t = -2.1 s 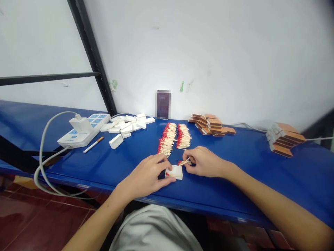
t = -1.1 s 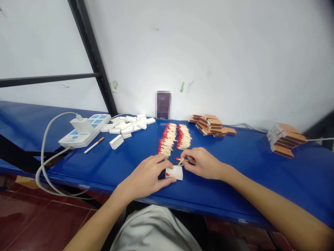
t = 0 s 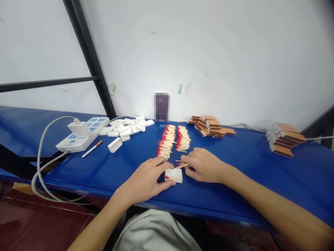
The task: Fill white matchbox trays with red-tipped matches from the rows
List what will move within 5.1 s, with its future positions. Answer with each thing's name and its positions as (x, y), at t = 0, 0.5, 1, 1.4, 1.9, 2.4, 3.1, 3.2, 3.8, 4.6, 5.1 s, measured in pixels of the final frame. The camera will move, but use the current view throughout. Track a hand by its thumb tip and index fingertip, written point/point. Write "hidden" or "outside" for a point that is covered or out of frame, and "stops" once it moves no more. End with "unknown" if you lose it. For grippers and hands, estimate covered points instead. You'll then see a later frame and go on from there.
small bunch of red-tipped matches: (182, 165) (180, 164) (181, 162) (174, 173) (173, 177) (176, 175) (182, 164) (182, 164) (177, 161) (178, 161) (181, 163)
left hand: (174, 183)/(175, 170) (174, 182)/(175, 169) (173, 182)/(177, 159) (169, 184)/(177, 162) (171, 185)/(178, 165) (172, 185)/(177, 166) (174, 184)/(175, 175) (174, 184)/(175, 175) (173, 182)/(175, 175) (170, 178)/(179, 165) (170, 179)/(179, 164)
right hand: (186, 166)/(187, 167) (184, 164)/(185, 166) (183, 158)/(185, 163) (178, 173)/(181, 179) (175, 179)/(177, 182) (184, 172)/(180, 175) (188, 167)/(181, 163) (188, 167)/(183, 164) (183, 161)/(183, 163) (184, 161)/(185, 163) (187, 165)/(186, 165)

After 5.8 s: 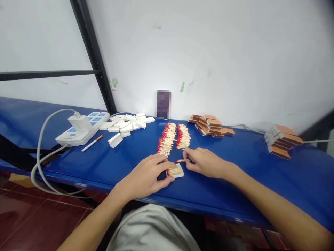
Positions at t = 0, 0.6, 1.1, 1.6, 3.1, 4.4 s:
small bunch of red-tipped matches: (181, 161) (182, 160) (182, 162) (185, 156) (175, 171) hidden
left hand: (173, 178)/(177, 168) (171, 172)/(174, 162) (171, 175)/(175, 163) (171, 176)/(176, 152) (173, 180)/(173, 174) unknown
right hand: (187, 163)/(187, 162) (188, 162)/(189, 163) (189, 165)/(189, 165) (190, 160)/(191, 161) (175, 172)/(180, 174) (185, 151)/(180, 148)

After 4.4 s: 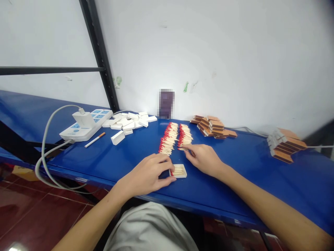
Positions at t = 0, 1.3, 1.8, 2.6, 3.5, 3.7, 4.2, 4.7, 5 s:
small bunch of red-tipped matches: (183, 149) (183, 150) (183, 151) (182, 153) stops
right hand: (187, 151)/(181, 148) (187, 151)/(183, 149) (189, 150)/(187, 151) (187, 153)/(186, 155) (184, 154)/(182, 156) (185, 153)/(184, 155) (183, 158)/(183, 159) (184, 157)/(182, 158) (183, 156)/(179, 154)

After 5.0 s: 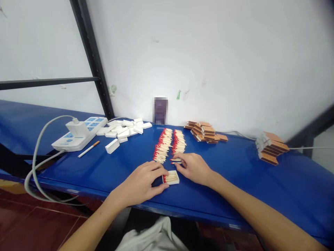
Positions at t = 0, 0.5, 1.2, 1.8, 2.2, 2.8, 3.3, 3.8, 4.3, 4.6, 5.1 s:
left hand: (167, 185)/(169, 178) (167, 184)/(170, 178) (169, 184)/(170, 179) (169, 186)/(169, 179) (169, 186)/(169, 179) (169, 186)/(168, 180) (168, 187)/(168, 181) (168, 186)/(172, 172) (168, 186)/(173, 171) (169, 187)/(170, 176) (169, 187)/(170, 178)
right hand: (177, 163)/(173, 161) (177, 163)/(172, 161) (177, 163)/(173, 164) (178, 163)/(174, 164) (179, 160)/(177, 163) (179, 161)/(177, 165) (177, 163)/(176, 167) (177, 164)/(177, 163) (181, 164)/(181, 163) (182, 160)/(178, 157) (179, 160)/(175, 157)

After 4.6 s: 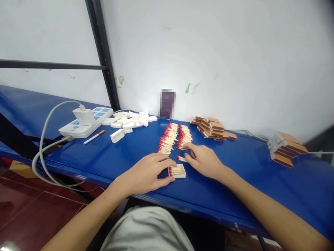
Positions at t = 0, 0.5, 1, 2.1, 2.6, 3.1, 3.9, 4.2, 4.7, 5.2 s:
right hand: (188, 154)/(184, 151) (185, 154)/(181, 151) (185, 154)/(181, 152) (183, 154)/(183, 157) (189, 151)/(187, 153) (188, 151)/(187, 154) (184, 152)/(186, 156) (184, 152)/(186, 156) (180, 156)/(183, 153) (184, 161)/(183, 155)

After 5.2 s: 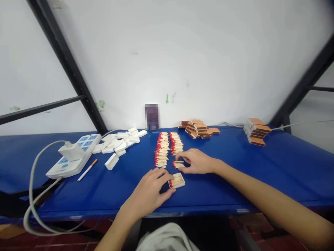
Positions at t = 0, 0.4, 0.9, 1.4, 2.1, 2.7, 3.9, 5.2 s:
small bunch of red-tipped matches: (178, 165) (179, 166) (179, 165) (179, 165) (179, 165) (179, 162) (179, 163) (175, 177)
right hand: (181, 170)/(178, 164) (177, 168)/(179, 168) (178, 166)/(179, 167) (179, 165)/(179, 167) (178, 166)/(178, 167) (178, 163)/(178, 165) (181, 164)/(179, 164) (178, 172)/(176, 175)

